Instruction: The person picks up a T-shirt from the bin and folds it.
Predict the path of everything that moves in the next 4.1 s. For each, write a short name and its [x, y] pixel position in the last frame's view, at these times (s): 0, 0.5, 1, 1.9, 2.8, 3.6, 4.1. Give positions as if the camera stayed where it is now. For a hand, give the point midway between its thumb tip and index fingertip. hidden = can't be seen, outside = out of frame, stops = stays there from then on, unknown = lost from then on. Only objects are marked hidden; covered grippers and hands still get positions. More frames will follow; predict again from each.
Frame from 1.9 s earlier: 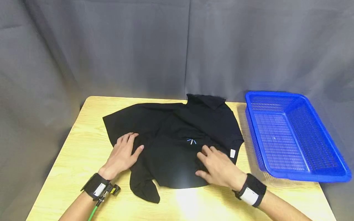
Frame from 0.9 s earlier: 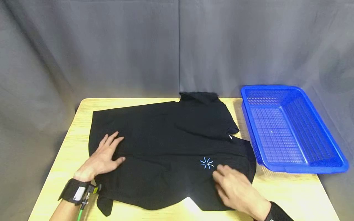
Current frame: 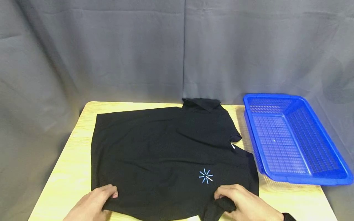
black T-shirt: [170, 161] [169, 165] [170, 159] [169, 150] [170, 157] [171, 155] hidden
left hand: [115, 202] [130, 174] [143, 129] [137, 126] [141, 183] [111, 182] unknown
right hand: [218, 203] [204, 190] [200, 140] [208, 128] [223, 210] [226, 184] unknown

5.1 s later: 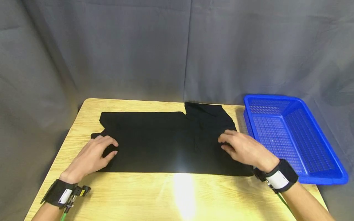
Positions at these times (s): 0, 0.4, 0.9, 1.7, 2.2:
black T-shirt: [174, 142] [173, 142] [173, 151] [174, 168] [174, 169]
left hand: [122, 148] [125, 167] [118, 175] [114, 213] [123, 182]
right hand: [220, 144] [224, 166] [230, 179] [236, 216] [224, 182]

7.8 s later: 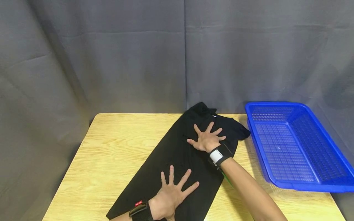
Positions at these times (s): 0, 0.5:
left hand: [188, 198] [203, 191]
right hand: [192, 131] [182, 132]

